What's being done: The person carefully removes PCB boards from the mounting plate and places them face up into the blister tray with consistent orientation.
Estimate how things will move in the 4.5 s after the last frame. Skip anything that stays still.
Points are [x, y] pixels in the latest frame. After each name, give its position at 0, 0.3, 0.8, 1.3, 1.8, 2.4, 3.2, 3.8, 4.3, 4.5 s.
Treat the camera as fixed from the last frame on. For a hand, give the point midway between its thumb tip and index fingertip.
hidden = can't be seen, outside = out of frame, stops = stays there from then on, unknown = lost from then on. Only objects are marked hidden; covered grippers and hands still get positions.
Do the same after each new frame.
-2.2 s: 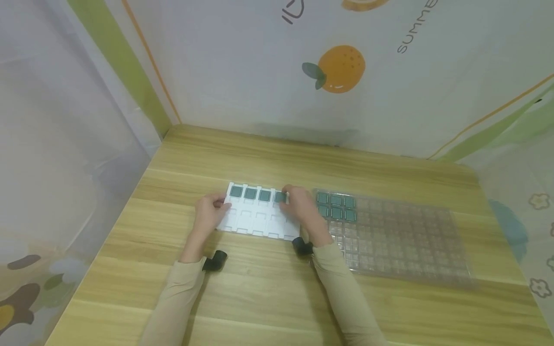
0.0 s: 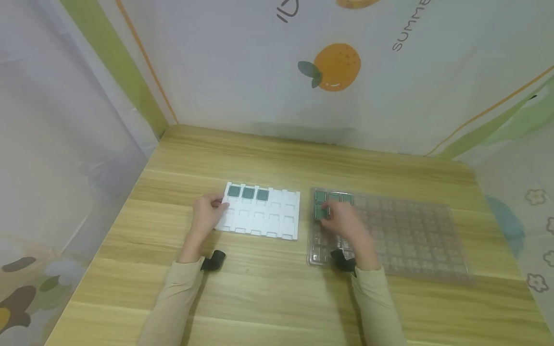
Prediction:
right hand: [319, 216] [318, 222] [318, 224] [317, 220] [308, 212] [296, 208] [273, 198] [263, 195] stops

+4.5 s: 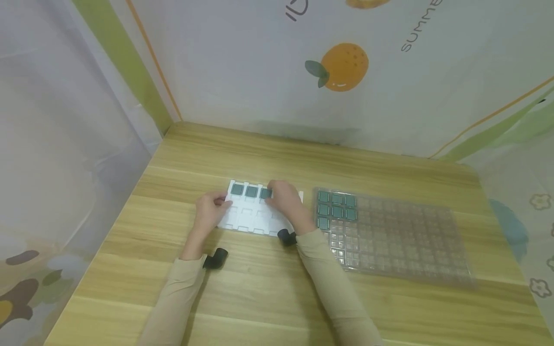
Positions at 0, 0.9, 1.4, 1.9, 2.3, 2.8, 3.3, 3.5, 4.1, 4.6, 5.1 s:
green square PCB board: [266, 193] [265, 194] [266, 192] [272, 194] [278, 197] [290, 197] [296, 200] [299, 200] [315, 203] [333, 211] [337, 221]
right hand: [263, 195] [264, 195] [265, 194] [270, 196] [275, 199] [287, 199] [294, 202] [297, 202] [312, 205] [329, 213] [335, 225]

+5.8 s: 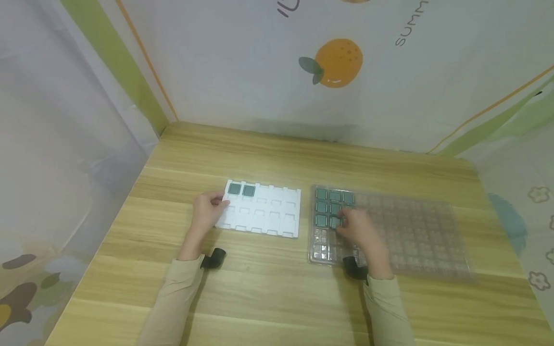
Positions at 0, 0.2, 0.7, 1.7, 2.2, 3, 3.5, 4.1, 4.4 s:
right hand: [335, 224] [334, 223] [328, 218] [300, 210] [284, 206] [266, 201] [255, 194] [247, 193] [247, 192]

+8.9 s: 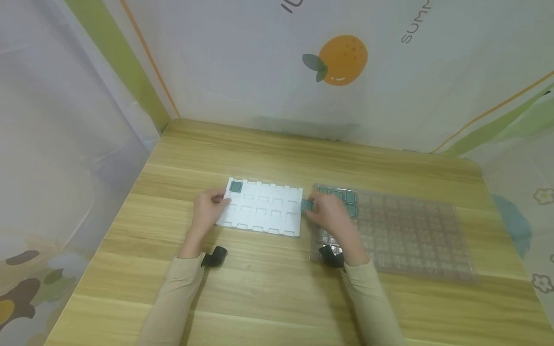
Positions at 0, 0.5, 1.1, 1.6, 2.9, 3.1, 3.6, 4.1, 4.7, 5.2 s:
green square PCB board: [306, 205] [318, 208] [335, 213] [348, 219] [350, 223] [351, 222] hidden hidden hidden [352, 224]
right hand: [304, 208] [314, 210] [332, 215] [346, 221] [350, 224] [348, 222] [338, 216] [325, 213] [308, 208] [294, 207]

